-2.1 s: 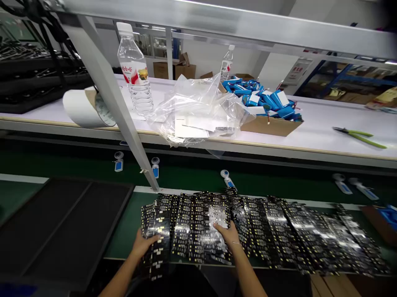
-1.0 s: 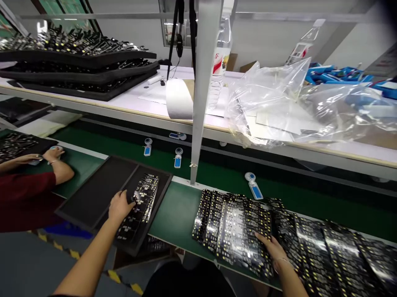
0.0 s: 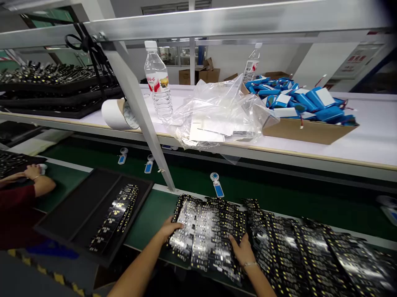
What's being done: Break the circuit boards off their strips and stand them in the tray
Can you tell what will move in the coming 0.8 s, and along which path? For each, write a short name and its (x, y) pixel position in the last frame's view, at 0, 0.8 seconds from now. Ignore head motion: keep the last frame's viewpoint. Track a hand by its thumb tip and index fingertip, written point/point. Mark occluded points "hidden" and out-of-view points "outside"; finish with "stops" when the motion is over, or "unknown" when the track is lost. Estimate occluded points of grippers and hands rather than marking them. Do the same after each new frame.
large stack of black circuit board strips: (207, 235) (187, 245)
left hand: (184, 225)/(182, 218) (172, 244)/(171, 235)
right hand: (231, 235)/(245, 233) (177, 258)/(183, 230)

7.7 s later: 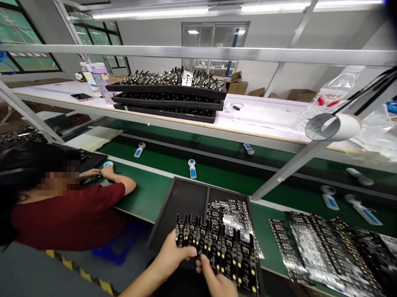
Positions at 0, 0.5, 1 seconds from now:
black circuit board strip: (216, 252) (210, 250) (206, 245)

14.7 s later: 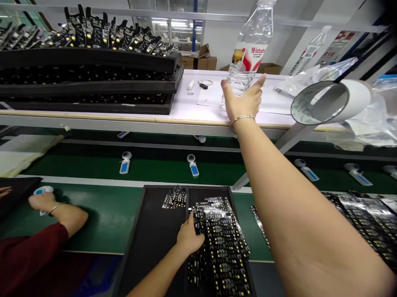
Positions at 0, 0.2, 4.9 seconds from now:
black circuit board strip: (193, 235) (184, 237) (153, 197)
left hand: (202, 235)/(192, 212) (189, 232)/(185, 217) (156, 206)/(151, 197)

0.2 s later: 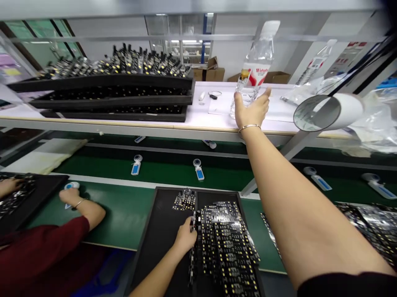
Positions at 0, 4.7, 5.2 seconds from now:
black circuit board strip: (194, 235) (164, 196) (169, 196)
left hand: (198, 229)/(195, 216) (168, 204)/(163, 196) (169, 190)/(166, 194)

